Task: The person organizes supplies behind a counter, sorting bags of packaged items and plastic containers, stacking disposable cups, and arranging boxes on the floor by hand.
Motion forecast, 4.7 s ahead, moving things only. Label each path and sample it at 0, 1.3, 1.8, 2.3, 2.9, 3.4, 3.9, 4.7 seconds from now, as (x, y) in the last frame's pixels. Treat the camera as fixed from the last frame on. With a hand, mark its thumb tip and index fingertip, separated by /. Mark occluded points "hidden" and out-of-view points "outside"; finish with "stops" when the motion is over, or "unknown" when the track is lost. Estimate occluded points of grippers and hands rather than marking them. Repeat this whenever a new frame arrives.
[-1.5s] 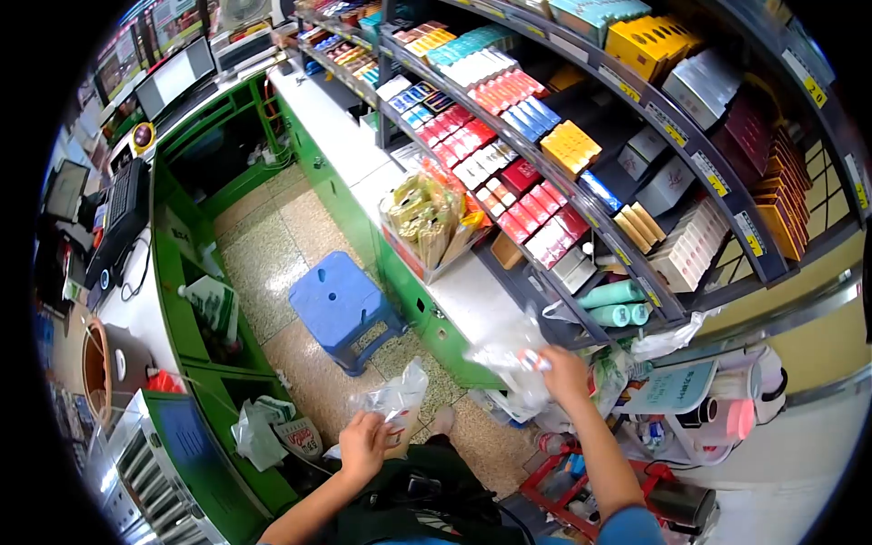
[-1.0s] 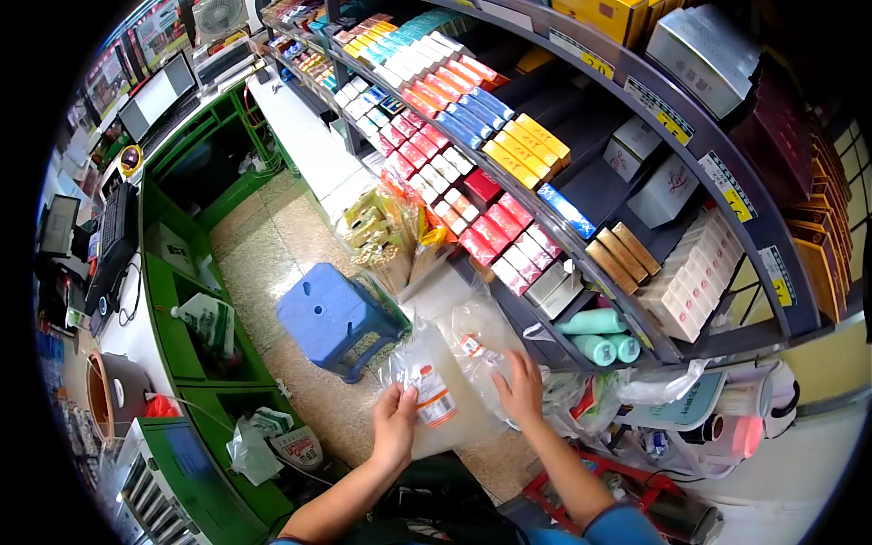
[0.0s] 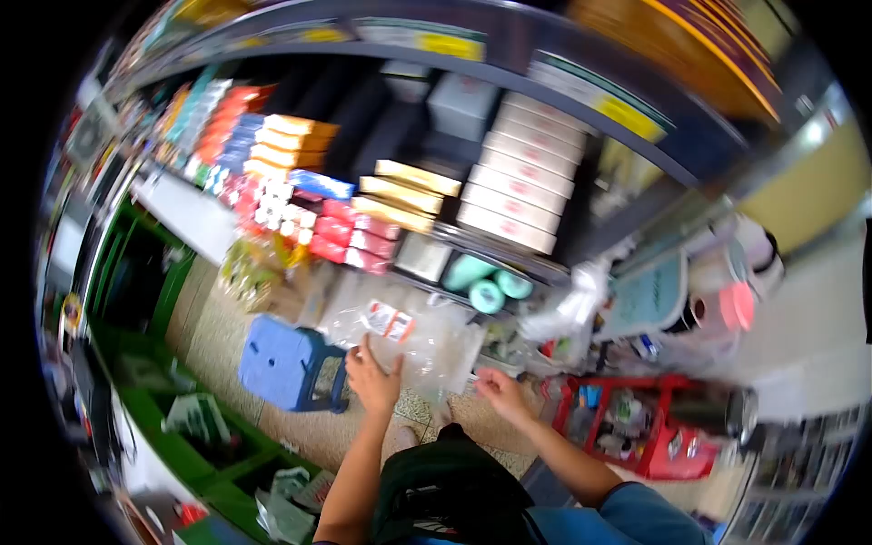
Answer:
clear supply bag with orange label: (402, 334) (438, 343) stops
clear tray with bag of wrapped cutlery: hidden (520, 316) (520, 316) (515, 324) (524, 319) (514, 339) (498, 387) (500, 420)
left hand: (400, 359)/(365, 336) (496, 380)/(495, 389) (493, 347)/(495, 345) (491, 366)/(485, 360) (495, 359)/(491, 358) (491, 376)/(486, 376) (464, 436)/(457, 432) (469, 455)/(460, 454)
right hand: (479, 386)/(480, 375) (579, 459)/(578, 461) (568, 449)/(566, 453) (564, 420)/(563, 422) (530, 287)/(532, 277) (516, 293)/(521, 293) (508, 334)/(513, 333) (536, 381)/(543, 379)

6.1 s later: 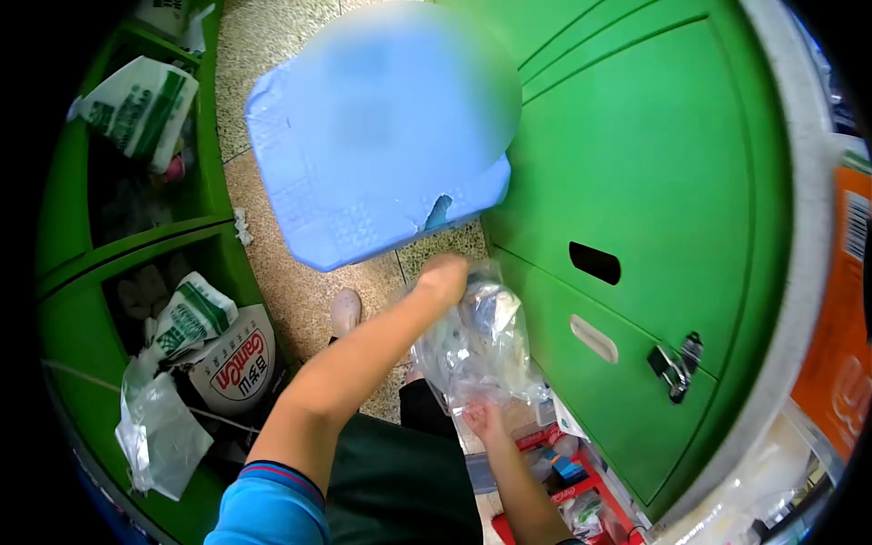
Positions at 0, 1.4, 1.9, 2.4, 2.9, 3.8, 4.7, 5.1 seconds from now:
clear tray with bag of wrapped cutlery: (474, 338) (454, 245) (449, 253) stops
left hand: (455, 275)/(461, 272) (437, 200)/(434, 188) (337, 461)/(310, 432) (386, 525)/(384, 508) (260, 505)/(252, 475) outside/(428, 533) (568, 505)/(556, 499) (593, 431)/(571, 423)
right hand: (480, 398)/(477, 399) (452, 343)/(457, 341) (432, 496)/(441, 475) outside/(487, 531) outside outside outside (543, 511)/(542, 504)

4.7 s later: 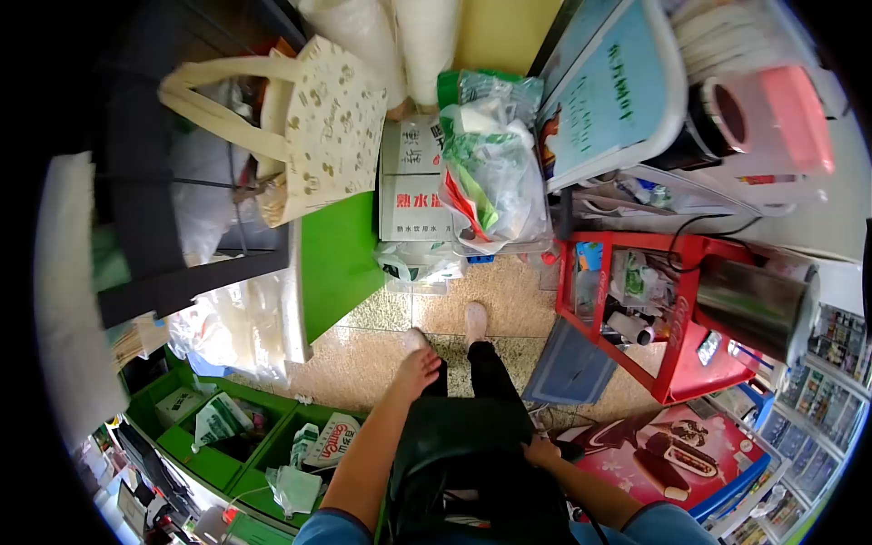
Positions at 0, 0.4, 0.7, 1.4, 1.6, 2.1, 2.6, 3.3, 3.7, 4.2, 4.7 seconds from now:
white plastic bag with flat box: (420, 260) (420, 260) (418, 286) (407, 416) (395, 431) (407, 470) (479, 524) stops
clear tray with green and red bags: (490, 170) (490, 170) (490, 170) (490, 170) (490, 170) (490, 170) (490, 170) (490, 170) (490, 170) (484, 172) (459, 253)
left hand: (425, 348)/(429, 349) (417, 272)/(415, 283) (421, 313)/(419, 311) (378, 443)/(389, 436) (395, 471)/(405, 464) (421, 482)/(420, 467) (513, 503)/(520, 495) (507, 484)/(503, 481) (483, 461)/(482, 458) (450, 383)/(447, 380) (421, 276)/(420, 276)
right hand: (522, 443)/(536, 439) (499, 353)/(504, 345) (471, 324)/(489, 291) (441, 417)/(431, 391) (413, 440)/(408, 415) (408, 471)/(406, 451) (469, 526)/(464, 508) (533, 441)/(530, 407) (536, 300)/(546, 298) (534, 235)/(529, 236) (520, 322)/(518, 317)

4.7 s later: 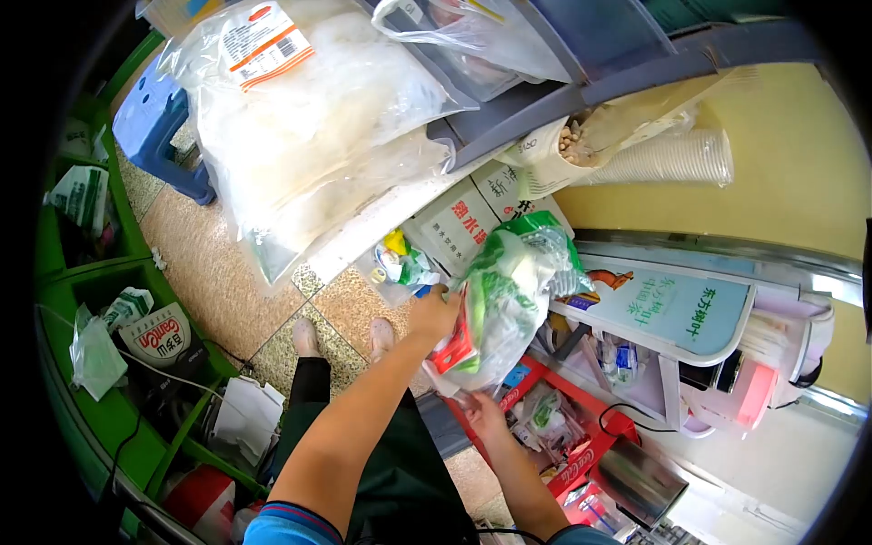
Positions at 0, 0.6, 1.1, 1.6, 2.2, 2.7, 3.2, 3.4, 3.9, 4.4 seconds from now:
clear tray with green and red bags: (504, 307) (443, 347) (321, 333) (270, 251) (300, 254) (282, 236) (276, 217) stops
left hand: (457, 294)/(443, 289) (406, 393)/(395, 381) (308, 382)/(297, 374) (256, 301)/(250, 294) (284, 286)/(280, 280) (260, 256)/(260, 252) (286, 366)/(283, 361) (293, 429)/(282, 420) (302, 438)/(285, 427) (312, 439)/(297, 431)
right hand: (475, 391)/(475, 385) (478, 437)/(479, 419) (392, 392)/(395, 379) (327, 306)/(330, 298) (340, 289)/(350, 283) (318, 262)/(326, 257) (322, 296)/(327, 289) (371, 383)/(373, 375) (391, 375)/(401, 364) (413, 304)/(416, 303)

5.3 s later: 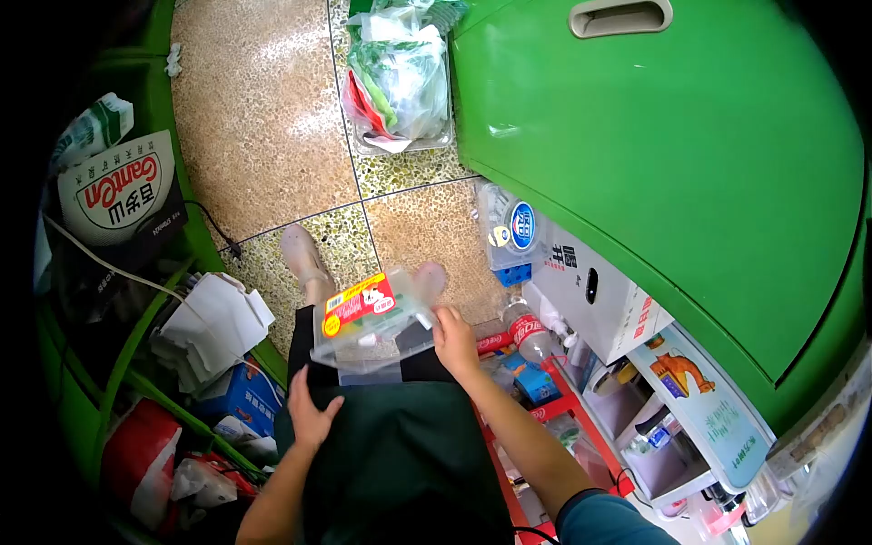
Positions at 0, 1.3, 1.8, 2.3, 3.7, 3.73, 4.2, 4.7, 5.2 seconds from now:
clear container holding yellow and green items: (371, 322) (333, 302) (297, 357) (327, 335) (224, 352) (227, 353) (246, 352) (190, 364) (194, 359)
clear container with blue oval label: (510, 226) (496, 308) (489, 308) (308, 472) (169, 428) (171, 427) (197, 413) (265, 278) (202, 322)
left hand: (337, 399)/(310, 371) (306, 344)/(300, 338) (263, 387)/(261, 376) (300, 392)/(300, 376) (247, 410)/(252, 399) (252, 409)/(257, 398) (264, 402)/(266, 394) (219, 385)/(219, 374) (214, 383)/(212, 371)
right hand: (438, 325)/(438, 313) (525, 348)/(528, 339) (546, 356)/(551, 356) (452, 470)/(451, 450) (225, 432)/(220, 407) (230, 431)/(225, 408) (244, 417)/(258, 388) (308, 267)/(319, 271) (237, 307)/(243, 308)

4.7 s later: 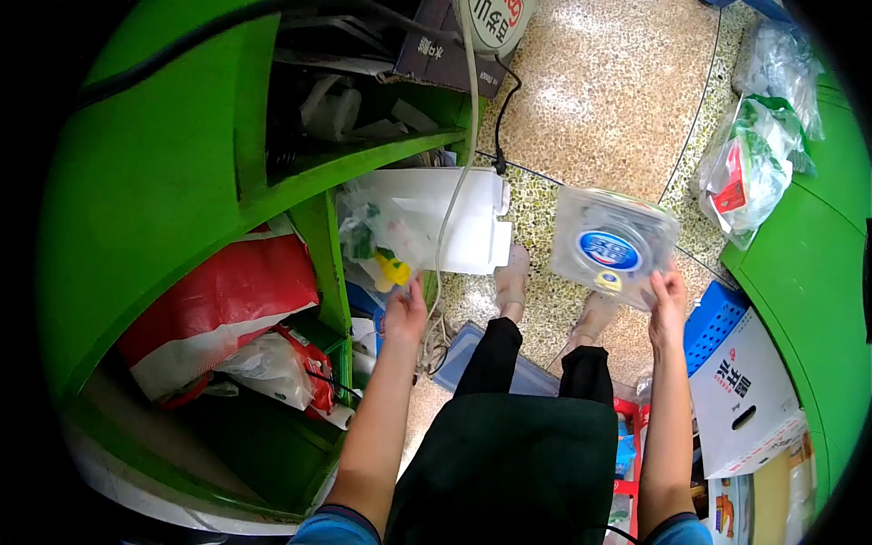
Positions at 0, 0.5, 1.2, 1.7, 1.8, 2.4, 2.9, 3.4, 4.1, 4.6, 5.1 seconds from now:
clear container holding yellow and green items: (381, 238) (372, 232) (357, 219) (356, 244) (362, 242) (356, 244) (364, 243) (382, 259) (382, 259) hidden hidden
clear container with blue oval label: (613, 248) (477, 219) (425, 258) (366, 191) (369, 190) (374, 199) (391, 203) (391, 203) (391, 203) (391, 203) hidden
left hand: (397, 285)/(405, 274) (375, 272)/(380, 258) (369, 249)/(384, 236) (379, 243)/(390, 229) (379, 242)/(391, 230) (368, 261)/(382, 251) (374, 250)/(396, 243) (451, 357)/(442, 342) (489, 479)/(486, 425) (468, 462)/(460, 427) unknown
right hand: (656, 274)/(662, 286) (530, 238)/(536, 244) (464, 296)/(475, 310) (381, 234)/(390, 214) (402, 230)/(408, 207) (418, 227)/(439, 224) (483, 258)/(486, 251) (585, 407)/(589, 397) (565, 498)/(588, 477) (559, 512)/(588, 494) unknown

